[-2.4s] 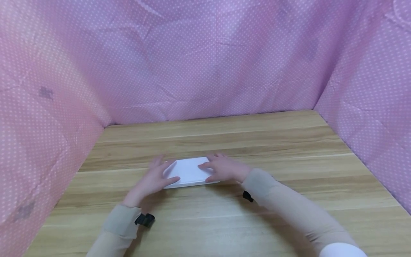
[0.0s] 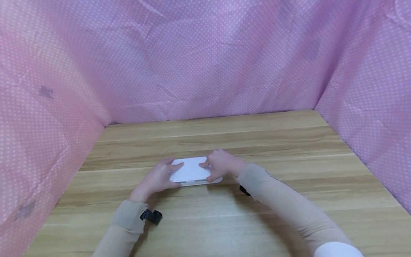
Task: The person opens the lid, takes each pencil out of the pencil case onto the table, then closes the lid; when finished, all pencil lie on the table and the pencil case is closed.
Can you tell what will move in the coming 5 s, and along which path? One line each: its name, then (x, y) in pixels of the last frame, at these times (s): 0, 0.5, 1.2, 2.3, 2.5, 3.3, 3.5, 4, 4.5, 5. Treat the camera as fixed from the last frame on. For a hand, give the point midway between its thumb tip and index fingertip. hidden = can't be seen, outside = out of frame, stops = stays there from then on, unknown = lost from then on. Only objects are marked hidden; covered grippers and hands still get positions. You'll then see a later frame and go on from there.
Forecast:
white hinged pencil case: (190, 169) (189, 168) (187, 166) (188, 153) (189, 150) stops
left hand: (179, 176) (175, 174) (167, 172) (160, 167) (166, 170) stops
right hand: (201, 174) (199, 170) (203, 170) (206, 143) (209, 138) (213, 138) (213, 139) (212, 138) (209, 141) (197, 158)

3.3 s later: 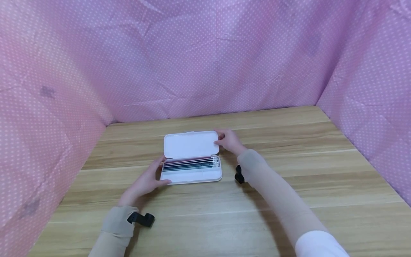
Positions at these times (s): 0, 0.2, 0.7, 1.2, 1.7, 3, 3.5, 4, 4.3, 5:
dark striped pencil: hidden hidden hidden hidden hidden hidden hidden (189, 168) (190, 165) (193, 150)
right hand: (213, 136) (213, 137) (212, 136) (209, 139) (197, 156) (195, 166) (196, 168) (195, 168) (194, 166) (195, 155)

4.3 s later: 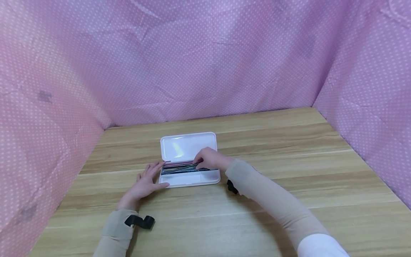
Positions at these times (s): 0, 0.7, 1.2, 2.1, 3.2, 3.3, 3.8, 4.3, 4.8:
dark striped pencil: (189, 167) (191, 152) (206, 145) (234, 148) (233, 153) stops
right hand: (193, 168) (193, 157) (205, 152) (231, 149) (232, 155) (232, 155) (232, 155) (232, 154) (224, 152)

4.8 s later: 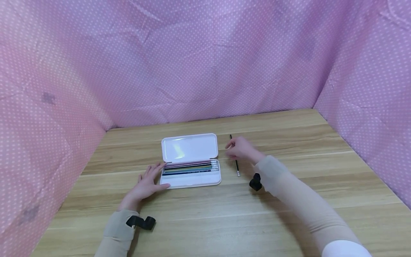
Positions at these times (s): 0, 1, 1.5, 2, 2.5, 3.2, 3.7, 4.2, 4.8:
black and gold striped pencil: hidden hidden hidden hidden hidden (189, 168) (190, 157) (196, 151) (213, 150)
right hand: (225, 153) (197, 165) (195, 166) (195, 168) (196, 170) (195, 169) (193, 161) (200, 160) (217, 160)

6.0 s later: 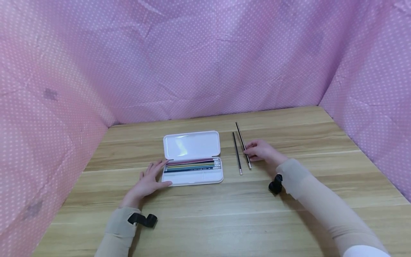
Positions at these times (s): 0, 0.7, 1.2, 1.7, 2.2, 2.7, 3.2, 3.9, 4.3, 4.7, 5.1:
black and gold striped pencil: (243, 146) (244, 150) (243, 154) (241, 155) (245, 157) stops
right hand: (244, 152) (244, 156) (243, 158) (241, 158) (241, 158) (237, 151) (216, 153) (199, 163) (199, 165) (200, 167) (200, 168)

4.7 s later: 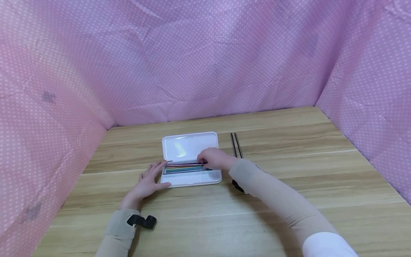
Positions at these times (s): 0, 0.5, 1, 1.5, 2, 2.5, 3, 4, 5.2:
red striped pencil: (190, 165) (191, 169) (190, 168) (190, 155) (195, 149) (211, 143) (230, 143) (246, 152) (242, 154)
right hand: (198, 168) (199, 169) (197, 168) (194, 161) (199, 158) (214, 154) (231, 149) (245, 156) (242, 158)

